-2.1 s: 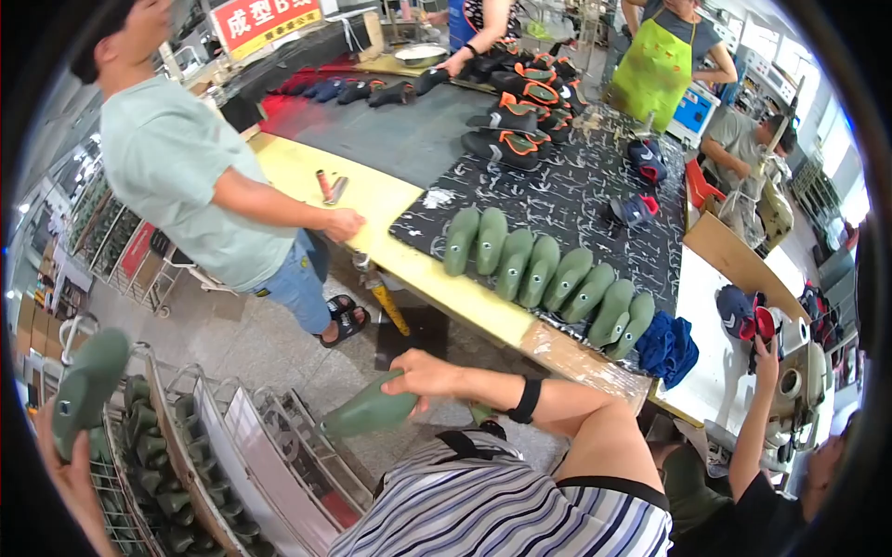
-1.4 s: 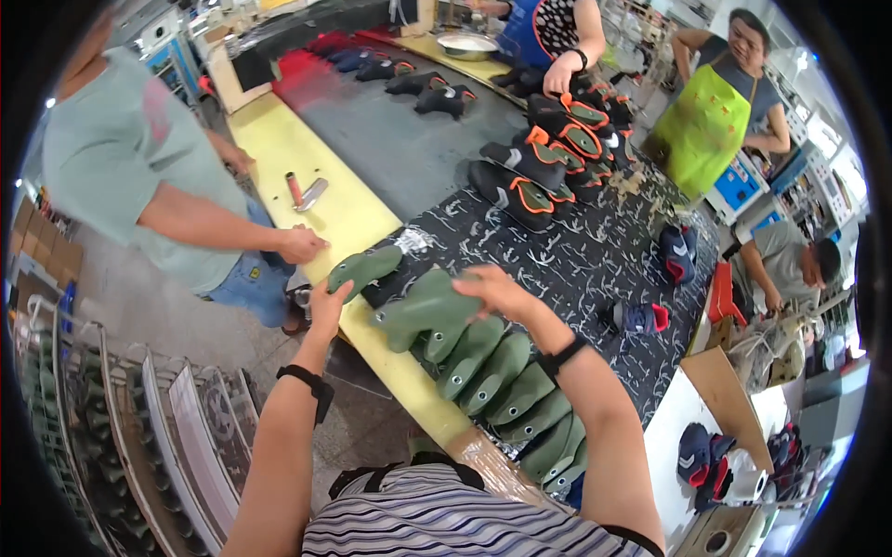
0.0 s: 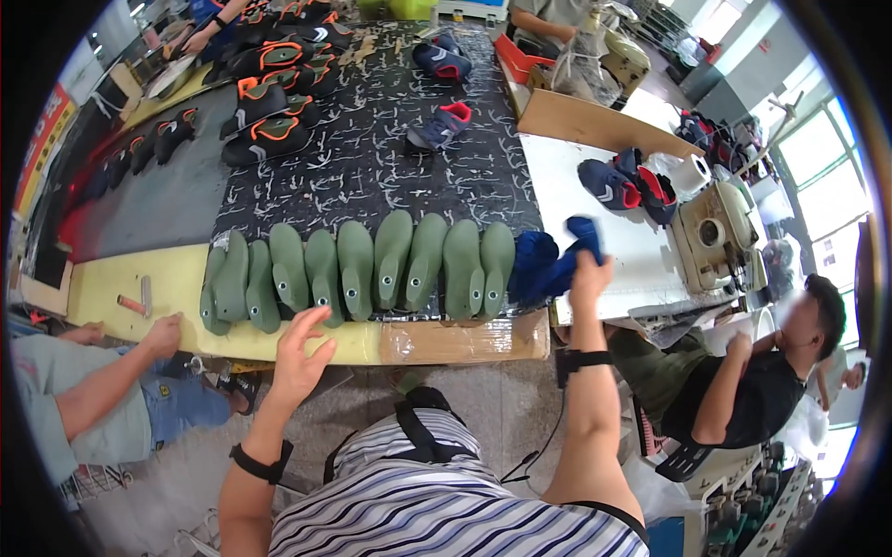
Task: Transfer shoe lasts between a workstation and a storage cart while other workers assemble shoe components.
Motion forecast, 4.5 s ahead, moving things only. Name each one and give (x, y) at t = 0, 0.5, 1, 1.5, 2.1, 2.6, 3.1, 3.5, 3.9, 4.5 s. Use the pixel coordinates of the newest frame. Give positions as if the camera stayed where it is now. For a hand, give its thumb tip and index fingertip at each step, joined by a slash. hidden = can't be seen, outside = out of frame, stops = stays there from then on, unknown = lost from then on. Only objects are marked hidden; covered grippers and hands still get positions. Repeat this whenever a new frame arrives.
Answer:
blue cloth: (552, 262) (346, 272) (478, 226) (454, 281) hidden hidden hidden hidden hidden hidden
left hand: (323, 341)/(319, 307) (347, 220)/(378, 189) (443, 353)/(418, 266) (432, 261)/(471, 256) (361, 334)/(377, 303) (274, 522)/(270, 497) outside outside outside outside
right hand: (582, 249)/(590, 246) (356, 309)/(361, 254) (537, 180)/(490, 156) (437, 331)/(482, 251) (541, 229)/(569, 201) (183, 414)/(166, 414) unknown

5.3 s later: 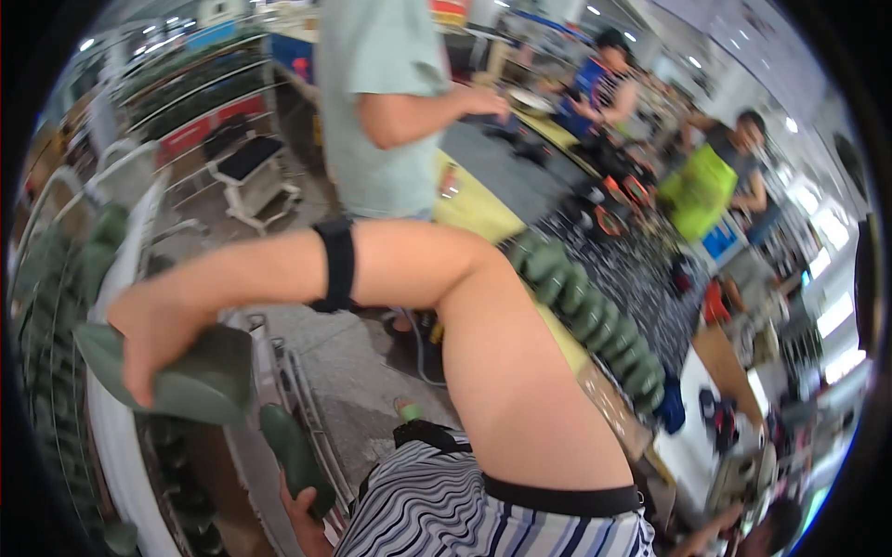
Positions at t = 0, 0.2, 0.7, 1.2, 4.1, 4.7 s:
green shoe last: (295, 453) (320, 429) (532, 336) (619, 324) (602, 293) (602, 293)
green shoe last: (174, 373) (408, 361) (609, 300) (629, 299) (628, 308) (628, 308)
green shoe last: hidden hidden hidden hidden (442, 213) (624, 338)
green shoe last: hidden hidden hidden hidden (599, 315) (645, 360)
left hand: (312, 491)/(295, 471) (323, 463)/(315, 445) (538, 349)/(529, 334) (621, 308)/(609, 307) (406, 235)/(393, 175) (644, 332)/(644, 316)
right hand: (159, 409)/(156, 381) (359, 374)/(344, 355) (593, 298)/(593, 297) (621, 310)/(622, 307) (600, 274)/(585, 280) (667, 341)/(656, 347)

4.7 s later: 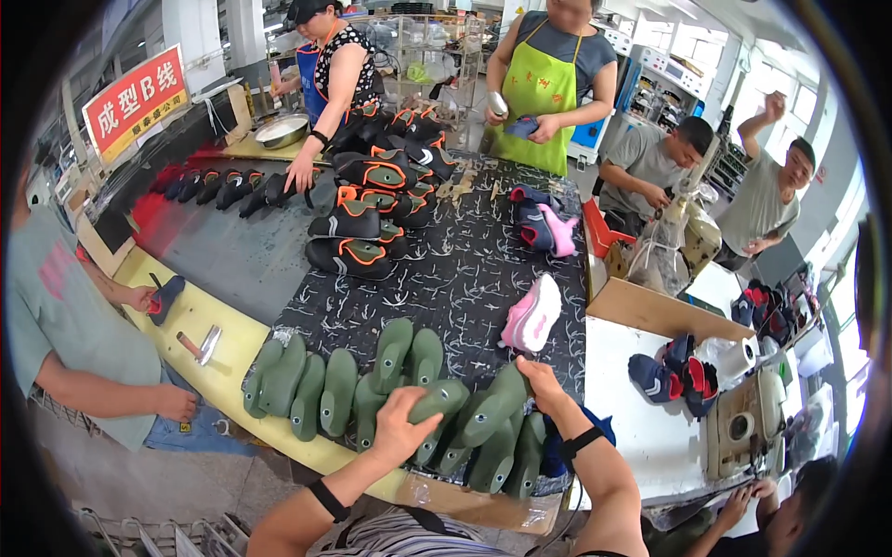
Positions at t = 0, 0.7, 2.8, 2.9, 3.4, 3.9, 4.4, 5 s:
green shoe last: (438, 404) hidden (455, 345) stops
green shoe last: (493, 405) hidden (477, 369) stops
green shoe last: hidden hidden hidden hidden (297, 432) (342, 387) stops
green shoe last: hidden hidden outside outside (370, 403) (376, 375) (379, 363) (379, 363)
left hand: (435, 418)/(422, 396) (381, 478)/(369, 449) unknown
right hand: (517, 359)/(508, 370) (472, 353)/(479, 346) outside/(236, 552) (271, 535)/(273, 517) (362, 351)/(366, 348) (366, 370)/(365, 345) (406, 357)/(407, 345) (283, 500)/(271, 496)

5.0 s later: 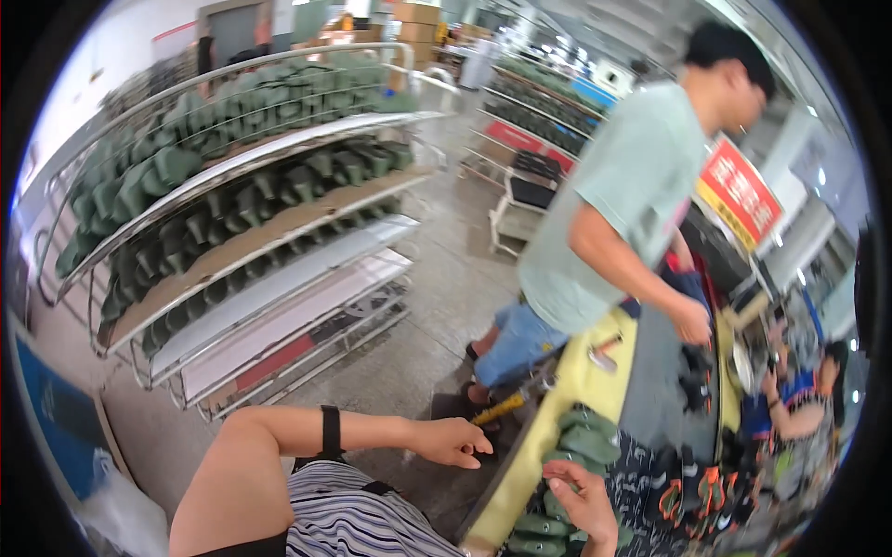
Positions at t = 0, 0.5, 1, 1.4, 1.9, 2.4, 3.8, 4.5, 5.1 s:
green shoe last: (177, 164) (177, 164) (178, 179) (202, 156) (166, 235) (171, 333) outside outside outside
green shoe last: hidden (129, 187) (129, 187) (129, 187) (129, 187) (137, 197) outside hidden hidden
left hand: (474, 466)/(487, 451) (231, 351)/(244, 332) (163, 347)/(168, 332) (195, 310)/(208, 287) (147, 247)/(194, 229) (170, 348)/(193, 343) (518, 552)/outside outside (398, 421)/(405, 440)
right hand: (551, 483)/(549, 468) (256, 258)/(254, 239) (182, 175)/(174, 173) (213, 165)/(215, 148) (189, 235)/(188, 212) (154, 202)/(158, 196) outside outside (531, 423)/(534, 403)

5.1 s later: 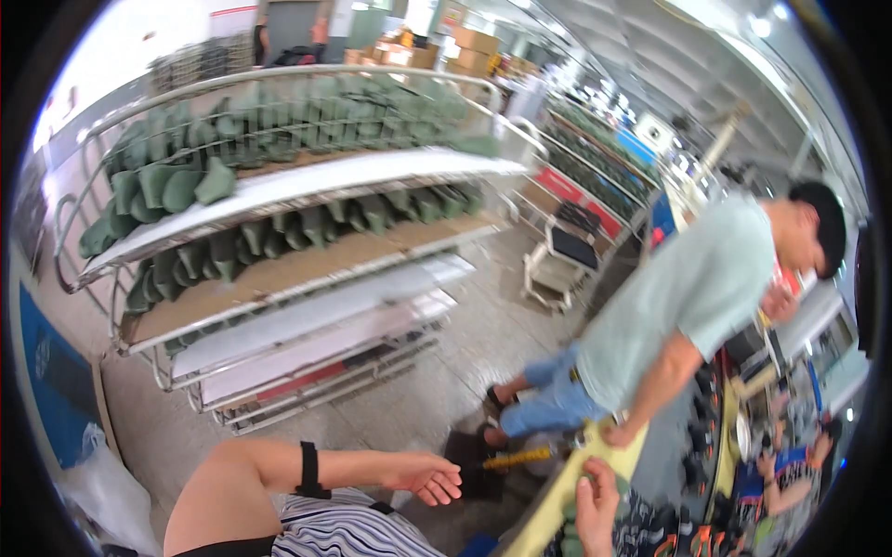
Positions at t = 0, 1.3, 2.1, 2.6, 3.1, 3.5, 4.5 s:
green shoe last: (215, 181) (295, 142) (497, 361) (482, 360) (471, 465) outside outside
green shoe last: (474, 145) (474, 145) (468, 139) (460, 145) (521, 155) (476, 437) (502, 521)
left hand: (456, 469)/(457, 486) (109, 192)/(132, 190) (448, 136)/(458, 127) (470, 152)/(480, 141) (503, 158)/(518, 147) (483, 445)/(480, 443) (524, 530)/(506, 526)
right hand: (583, 483)/(587, 466) (312, 140)/(300, 148) (493, 348)/(485, 350) (478, 349)/(478, 352) (486, 459)/(497, 466) outside outside

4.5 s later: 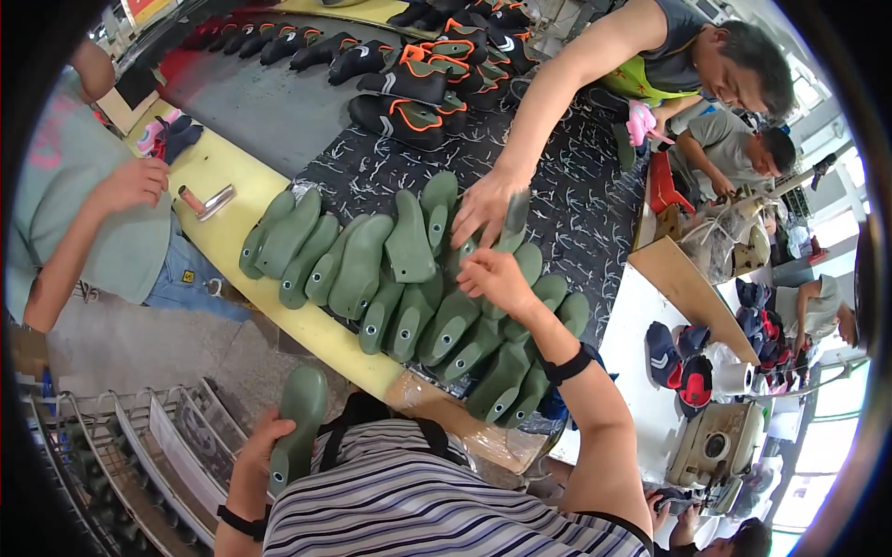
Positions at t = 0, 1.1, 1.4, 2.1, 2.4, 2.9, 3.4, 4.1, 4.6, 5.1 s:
green shoe last: (288, 234) (288, 234) (288, 234) (288, 234) (288, 234) (290, 236) (295, 245) (588, 136) (575, 108) (575, 108)
green shoe last: (410, 240) (463, 234) (580, 131) (598, 109) stops
green shoe last: (297, 425) (300, 414) (304, 413) (321, 272) (349, 214) (347, 159) stops
left hand: (293, 424)/(304, 415) (293, 415)/(305, 409) (298, 410)/(309, 408) (314, 272)/(326, 265) (304, 275)/(299, 262) (280, 250)/(269, 230) (264, 251)/(261, 242) (306, 305)/(291, 273) (328, 297)/(313, 281) (331, 295)/(314, 281)
right hand: (465, 265)/(460, 269) (518, 222)/(513, 220) (599, 170)/(586, 166) (317, 313)/(328, 290) (343, 224)/(353, 224) (309, 217)/(328, 206) (282, 217)/(295, 206) (594, 172)/(588, 168) (384, 224)/(385, 201) (346, 236)/(363, 221)

